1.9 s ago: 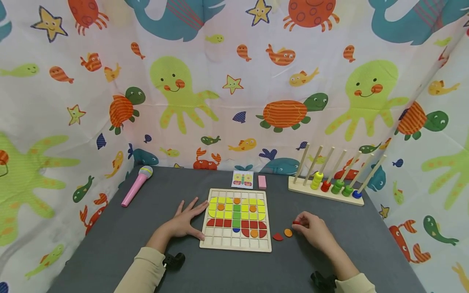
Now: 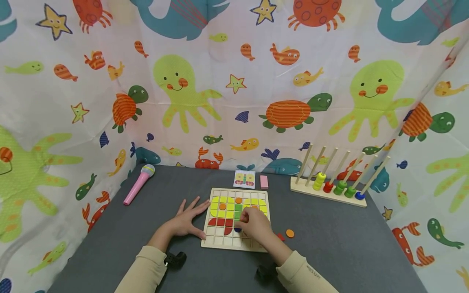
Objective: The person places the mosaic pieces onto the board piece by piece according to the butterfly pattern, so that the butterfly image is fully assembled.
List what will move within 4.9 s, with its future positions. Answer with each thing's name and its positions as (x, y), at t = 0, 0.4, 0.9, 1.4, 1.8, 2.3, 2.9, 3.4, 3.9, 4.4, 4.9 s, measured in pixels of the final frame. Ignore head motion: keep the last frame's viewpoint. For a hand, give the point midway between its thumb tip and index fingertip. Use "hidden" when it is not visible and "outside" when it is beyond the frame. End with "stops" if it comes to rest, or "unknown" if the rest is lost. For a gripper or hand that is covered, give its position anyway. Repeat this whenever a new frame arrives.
orange round mosaic piece: (290, 234) (290, 234) (291, 233) (275, 230) (240, 223) (219, 230) (219, 231) (219, 231) (219, 231) (219, 231) hidden
red quarter-circle mosaic piece: (281, 237) (281, 237) (281, 237) (281, 237) (281, 237) (281, 237) (280, 237) (280, 238) (276, 229) (221, 220) (211, 230)
right hand: (240, 223) (267, 222) (289, 232) (274, 229) (242, 223) (221, 228) (253, 220) (279, 237) (274, 228) (225, 218) (211, 227)

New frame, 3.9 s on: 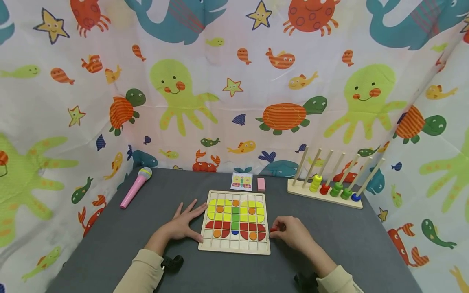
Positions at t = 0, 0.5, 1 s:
red quarter-circle mosaic piece: (273, 230) (218, 223) (208, 232)
right hand: (271, 230) (223, 220) (208, 229)

